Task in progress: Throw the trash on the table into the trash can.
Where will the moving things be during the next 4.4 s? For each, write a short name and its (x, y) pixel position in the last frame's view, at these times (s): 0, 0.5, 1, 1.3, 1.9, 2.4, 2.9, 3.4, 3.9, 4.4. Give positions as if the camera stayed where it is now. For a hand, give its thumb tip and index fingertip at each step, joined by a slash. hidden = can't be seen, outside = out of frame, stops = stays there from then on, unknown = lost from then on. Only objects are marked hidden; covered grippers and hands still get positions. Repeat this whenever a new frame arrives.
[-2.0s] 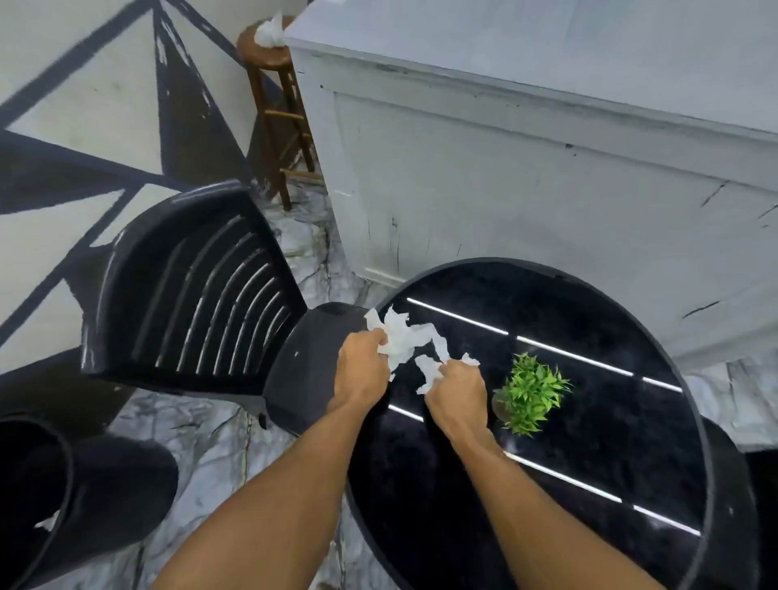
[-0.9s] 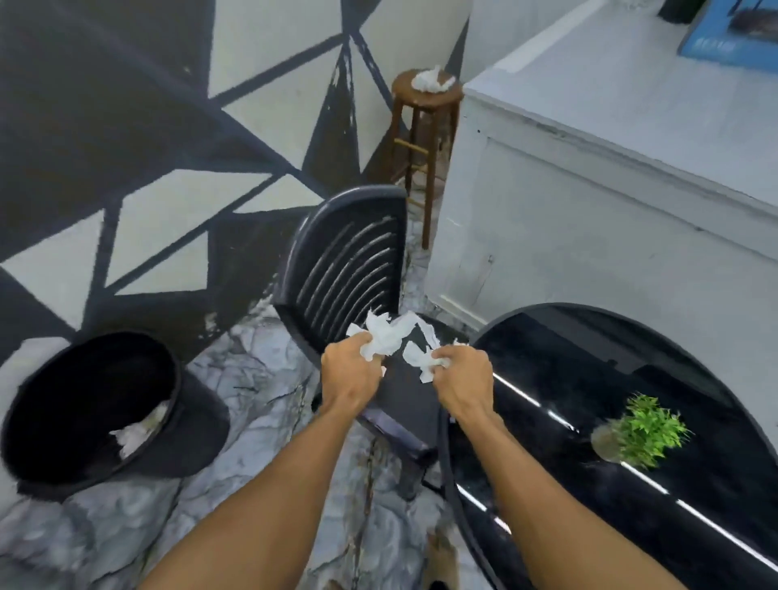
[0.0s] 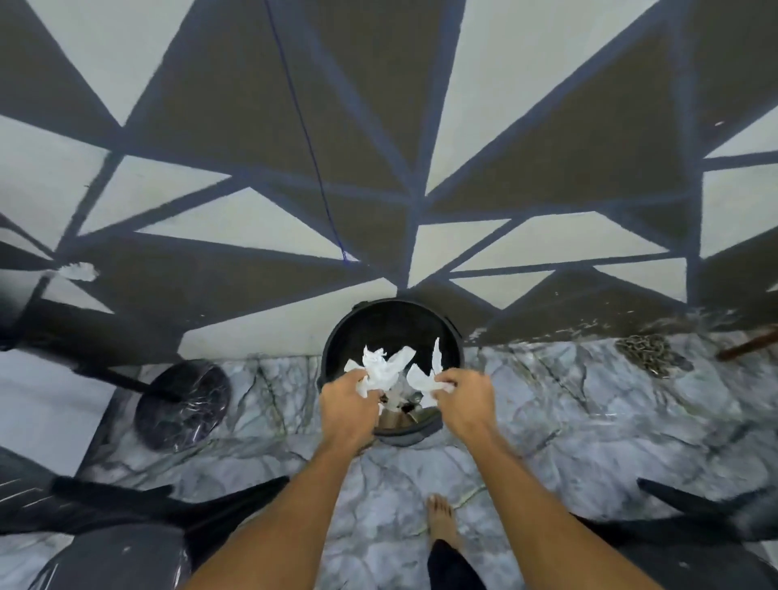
crumpled white tissue wad: (381, 369) (367, 352) (367, 360) (365, 365) (376, 389) stops
crumpled white tissue wad: (429, 378) (396, 351) (389, 359) (385, 363) (357, 335) hidden hidden hidden hidden hidden
left hand: (377, 391)/(369, 374) (369, 360)/(359, 355) (371, 368)/(363, 363) (369, 373)/(362, 370) (327, 339)/(329, 337) (241, 403)/(224, 395) outside outside outside outside
right hand: (437, 394)/(434, 380) (399, 361)/(401, 354) (389, 367)/(393, 362) (387, 362)/(389, 360) (358, 328)/(356, 326) (279, 365)/(279, 365) outside outside outside outside

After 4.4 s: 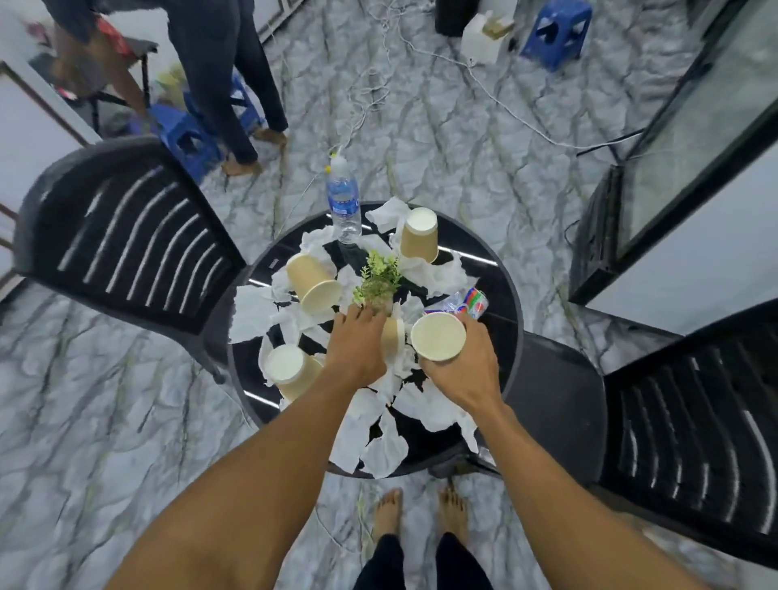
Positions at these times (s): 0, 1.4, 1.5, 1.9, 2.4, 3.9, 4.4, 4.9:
brown paper cup: (385, 337) outside outside outside outside hidden hidden hidden
brown paper cup: (438, 339) outside outside outside outside hidden hidden hidden
left hand: (377, 358)/(382, 318) outside outside outside outside outside (458, 568)/(446, 511) (340, 407)/(317, 374)
right hand: (419, 357)/(452, 316) outside outside outside outside outside (530, 566)/(515, 532) (441, 376)/(431, 349)

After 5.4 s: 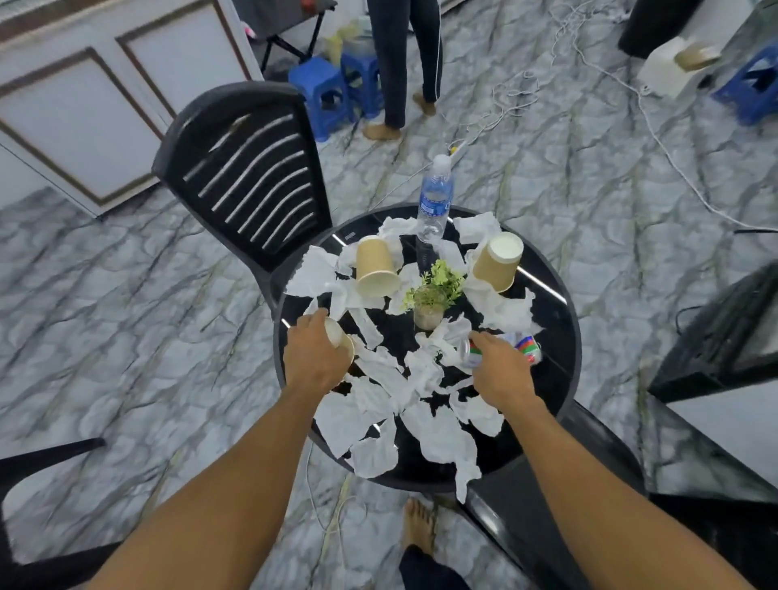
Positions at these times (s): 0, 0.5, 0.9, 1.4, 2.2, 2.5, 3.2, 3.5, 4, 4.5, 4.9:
brown paper cup: (337, 339) (371, 343) (468, 500) outside outside outside hidden hidden hidden hidden hidden
colorful drink can: (504, 350) (507, 350) (550, 477) outside outside outside stops
left hand: (344, 344)/(324, 311) (377, 363)/(352, 318) (466, 549)/(456, 476) outside outside outside outside outside (406, 515)/(403, 459) (398, 344)/(393, 308) (382, 256)/(360, 236)
right hand: (486, 372)/(475, 333) (493, 376)/(490, 339) (532, 574)/(551, 543) outside outside outside outside outside (452, 537)/(472, 483) (470, 338)/(477, 304) (475, 256)/(519, 237)

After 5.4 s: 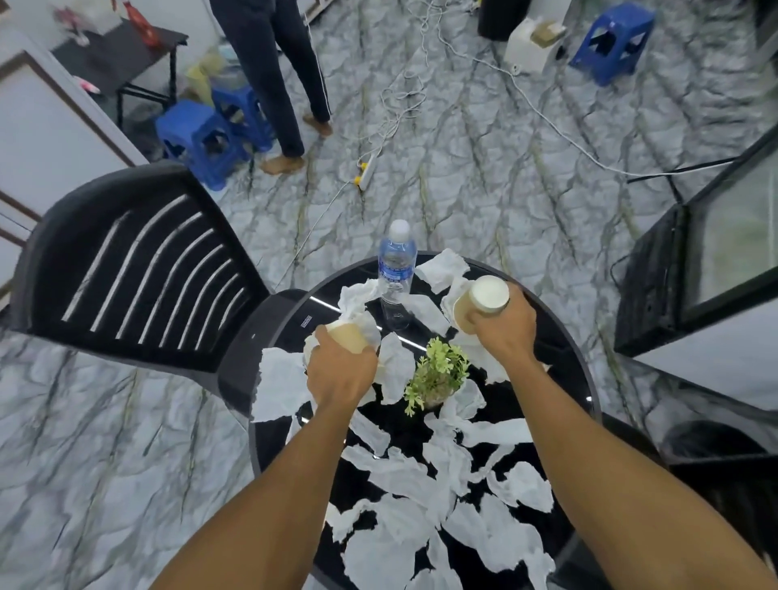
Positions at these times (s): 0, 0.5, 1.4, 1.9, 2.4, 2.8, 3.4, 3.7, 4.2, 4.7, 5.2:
brown paper cup: (348, 338) (446, 326) outside outside outside outside hidden hidden hidden hidden hidden
brown paper cup: (481, 304) (586, 346) outside outside outside outside hidden hidden hidden hidden hidden
left hand: (368, 347)/(327, 331) (485, 360)/(422, 301) outside outside outside outside outside outside (554, 585)/(516, 504) (464, 420)/(443, 375) (423, 268)/(381, 229)
right hand: (467, 313)/(495, 289) (587, 370)/(638, 332) unknown

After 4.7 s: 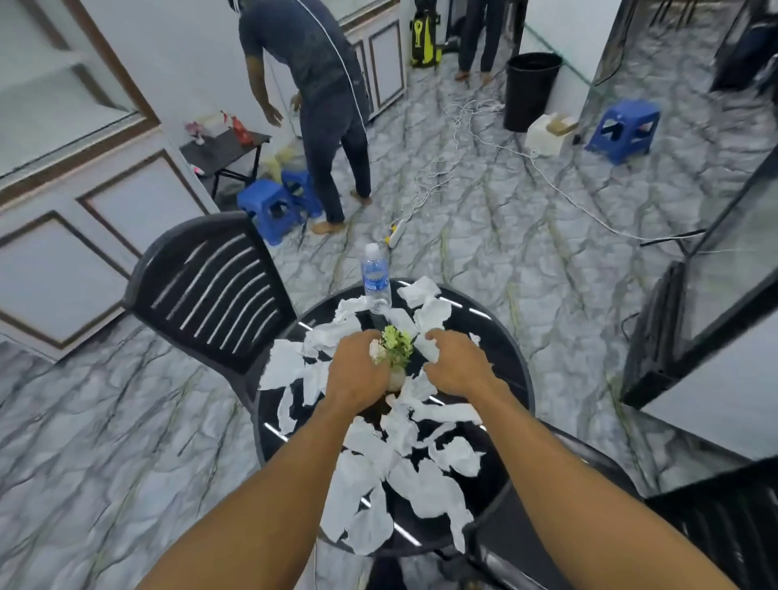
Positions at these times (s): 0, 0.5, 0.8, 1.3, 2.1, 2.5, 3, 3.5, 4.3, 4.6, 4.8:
plastic water bottle with blue label: (376, 277) (375, 268) (387, 267) (573, 334) hidden hidden hidden hidden hidden hidden hidden
left hand: (386, 364)/(379, 337) (384, 275)/(361, 250) (393, 274)/(380, 249) (586, 358)/(575, 302) unknown
right hand: (427, 364)/(428, 333) (406, 303)/(412, 282) (421, 305)/(431, 284) (618, 422)/(635, 401) unknown

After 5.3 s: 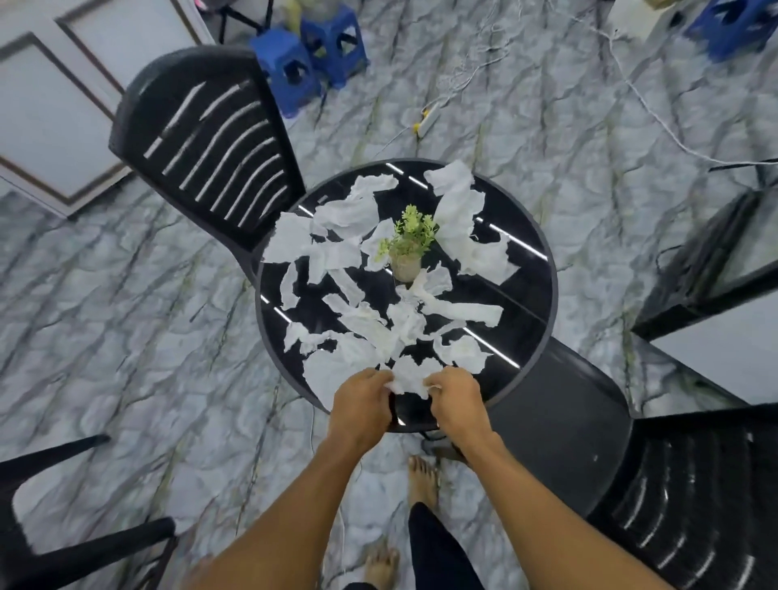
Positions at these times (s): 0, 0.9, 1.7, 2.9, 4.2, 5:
bunch of torn white tissues: (363, 369) (400, 326) (373, 313) (346, 345) (302, 300) (346, 269)
bunch of torn white tissues: (417, 377) (432, 367) (448, 318) (392, 325) (375, 329) (357, 307)
left hand: (378, 388)/(389, 375) (388, 323)/(395, 313) (360, 292)/(368, 281) (360, 367)/(352, 350) (279, 297)/(283, 286) (318, 274)/(324, 241)
right hand: (444, 395)/(431, 392) (456, 373)/(447, 362) (448, 331)/(448, 308) (383, 346)/(387, 344) (380, 351)/(380, 317) (368, 328)/(360, 326)

